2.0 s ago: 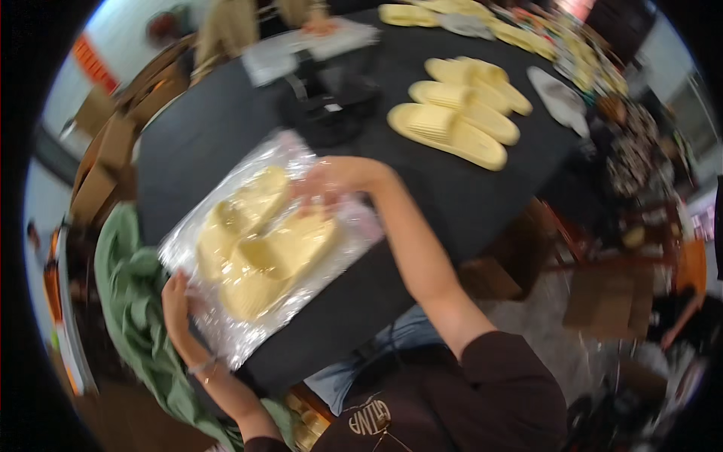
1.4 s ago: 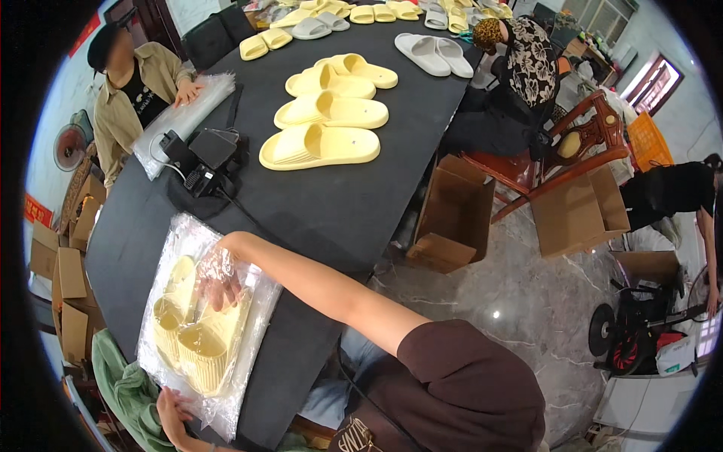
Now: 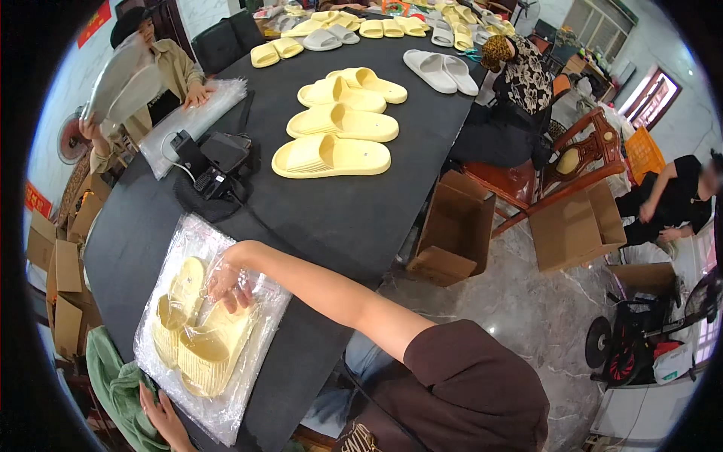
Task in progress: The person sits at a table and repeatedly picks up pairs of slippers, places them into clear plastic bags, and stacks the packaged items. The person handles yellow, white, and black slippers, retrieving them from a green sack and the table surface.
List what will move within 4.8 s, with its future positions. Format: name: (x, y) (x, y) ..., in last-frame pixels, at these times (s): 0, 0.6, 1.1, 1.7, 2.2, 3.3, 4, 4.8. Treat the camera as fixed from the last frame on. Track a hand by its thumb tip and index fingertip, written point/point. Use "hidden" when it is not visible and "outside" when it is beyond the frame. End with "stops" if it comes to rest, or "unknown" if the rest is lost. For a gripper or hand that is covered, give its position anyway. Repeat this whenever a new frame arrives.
left hand: (162, 396)/(140, 382) (177, 372)/(166, 363) unknown
right hand: (217, 301)/(219, 302) (215, 291)/(219, 296) (214, 295)/(219, 299) (214, 294)/(217, 297) (213, 294)/(214, 296) (252, 206)/(244, 205) (492, 296)/(489, 295) (504, 299)/(502, 304)

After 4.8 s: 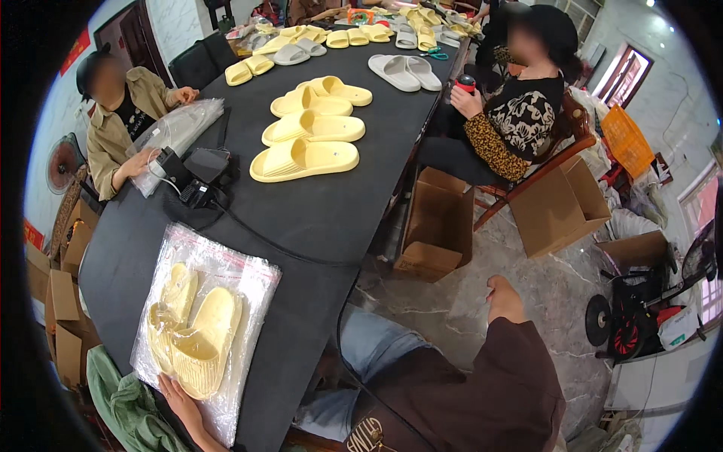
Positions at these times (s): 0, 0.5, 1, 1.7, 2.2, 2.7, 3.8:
small wicker chair: hidden (516, 19) (516, 19) (518, 14) (556, 153) (578, 254) (492, 278)
right hand: (492, 285)/(492, 291) (492, 265)/(494, 268) (479, 138)/(481, 149) unknown

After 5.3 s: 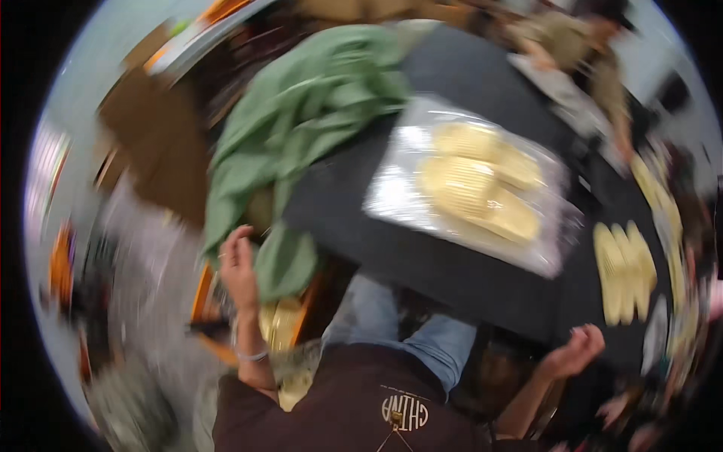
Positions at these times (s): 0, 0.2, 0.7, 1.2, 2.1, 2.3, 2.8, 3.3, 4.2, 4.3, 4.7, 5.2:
black thermos bottle: (208, 329) (208, 329) (207, 326) (213, 329) (363, 336) (477, 411) (481, 441) (482, 430) (491, 427) stops
left hand: (243, 240)/(247, 229) (248, 323)/(247, 320) (204, 329)/(186, 336) (197, 323)/(182, 331) (308, 347)/(329, 311) (418, 409)/(450, 417) (443, 424)/(459, 422) (437, 380)/(447, 378) (439, 377)/(448, 375) (440, 375)/(449, 373) (395, 342)/(402, 334) (446, 173)/(450, 172)
right hand: (585, 335)/(583, 329) (590, 283)/(595, 267) (579, 225)/(578, 209) (565, 236)/(564, 221) (424, 390)/(415, 384) (454, 425)/(435, 410) (480, 444)/(480, 438) (480, 436)/(474, 426) (473, 419)/(492, 427) (469, 422)/(491, 426) (460, 438)/(457, 445) (569, 285)/(568, 280)

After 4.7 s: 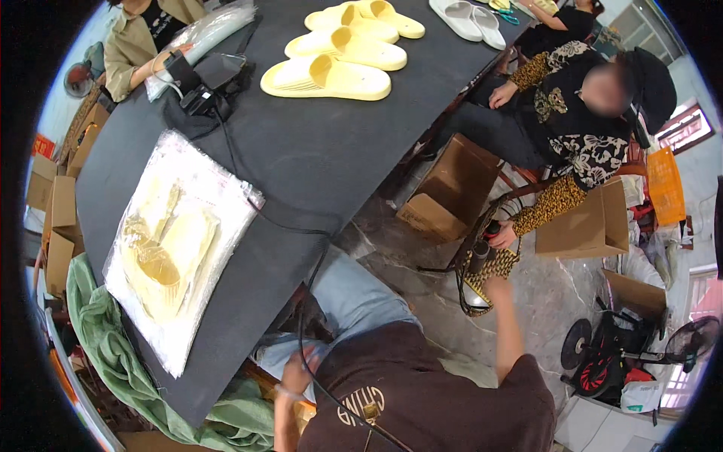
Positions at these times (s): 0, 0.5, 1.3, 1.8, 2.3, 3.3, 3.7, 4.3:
pair of yellow slippers: (167, 251) (167, 251) (175, 246) (252, 77) (146, 323) (187, 212) (190, 212) (178, 294)
left hand: (318, 361)/(315, 349) (142, 322)/(142, 315) (150, 294)/(137, 284) (139, 298)/(126, 293) (158, 310)/(144, 296) (130, 283)/(118, 276) (143, 301)/(127, 293) (152, 313)/(142, 297)
right hand: (480, 283)/(489, 285) (228, 236)/(223, 232) (171, 248)/(159, 240) (247, 70)/(241, 61) (130, 321)/(129, 313) (168, 212)/(170, 192) (167, 211)/(170, 196) (163, 300)/(160, 285)

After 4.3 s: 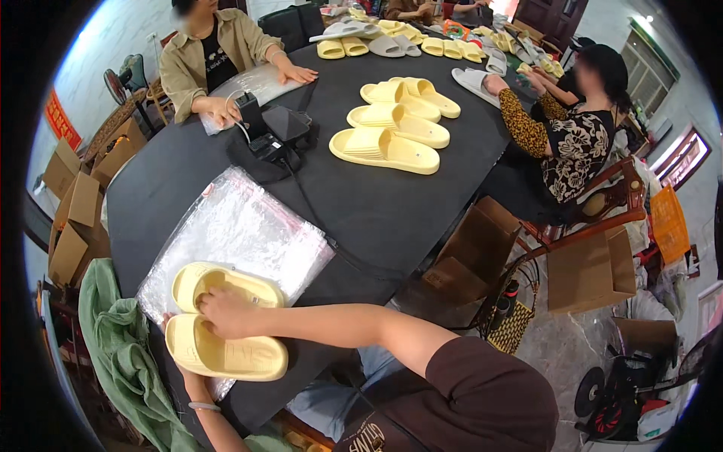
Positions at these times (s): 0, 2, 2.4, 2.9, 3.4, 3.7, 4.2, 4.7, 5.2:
pair of yellow slippers: (225, 322) (400, 82) stops
right hand: (211, 325)/(208, 310) (369, 125)/(369, 109) (377, 150)/(372, 139) (274, 192)/(273, 188) (228, 276)/(229, 271) (255, 233)/(253, 219) (253, 224)/(249, 207) (243, 225)/(234, 219) (246, 228)/(240, 223)

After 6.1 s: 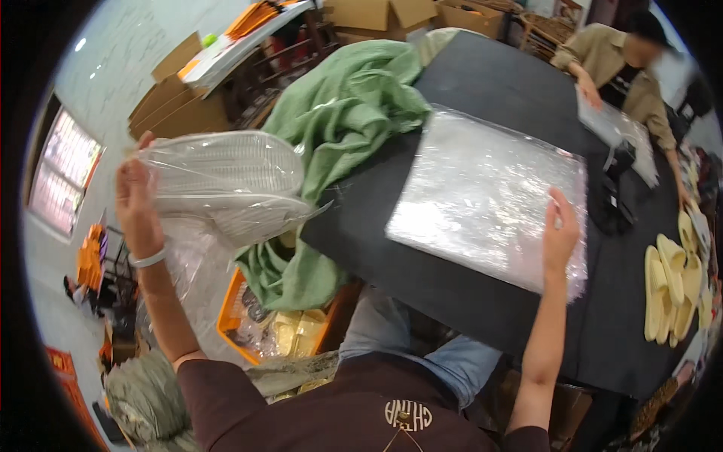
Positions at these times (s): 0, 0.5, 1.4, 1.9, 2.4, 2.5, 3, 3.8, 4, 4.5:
pair of white slippers: (226, 184) (535, 162) (521, 189) (500, 171) (485, 143) (484, 148) (485, 142) (525, 187) (527, 203) (489, 218)
clear plastic bag: (226, 186) (543, 168) (521, 202) (501, 182) (486, 149) (485, 153) (493, 142) (540, 152) (551, 155) (512, 136)
left hand: (135, 161)/(145, 146) (408, 142)/(420, 114) (467, 135)/(485, 137) (450, 139)/(468, 135) (423, 129)/(455, 125) (420, 131)/(452, 125) (422, 137)/(449, 124) (467, 151)/(490, 153) (471, 154)/(494, 158) (441, 145)/(478, 149)
right hand: (552, 205)/(554, 190) (542, 231)/(530, 184) (590, 204)/(558, 177) (595, 209)/(581, 209) (582, 218)/(565, 225) (588, 230)/(572, 231) (555, 194)/(566, 181) (555, 191)/(541, 181) (556, 209)/(543, 198) (531, 261)/(517, 249)

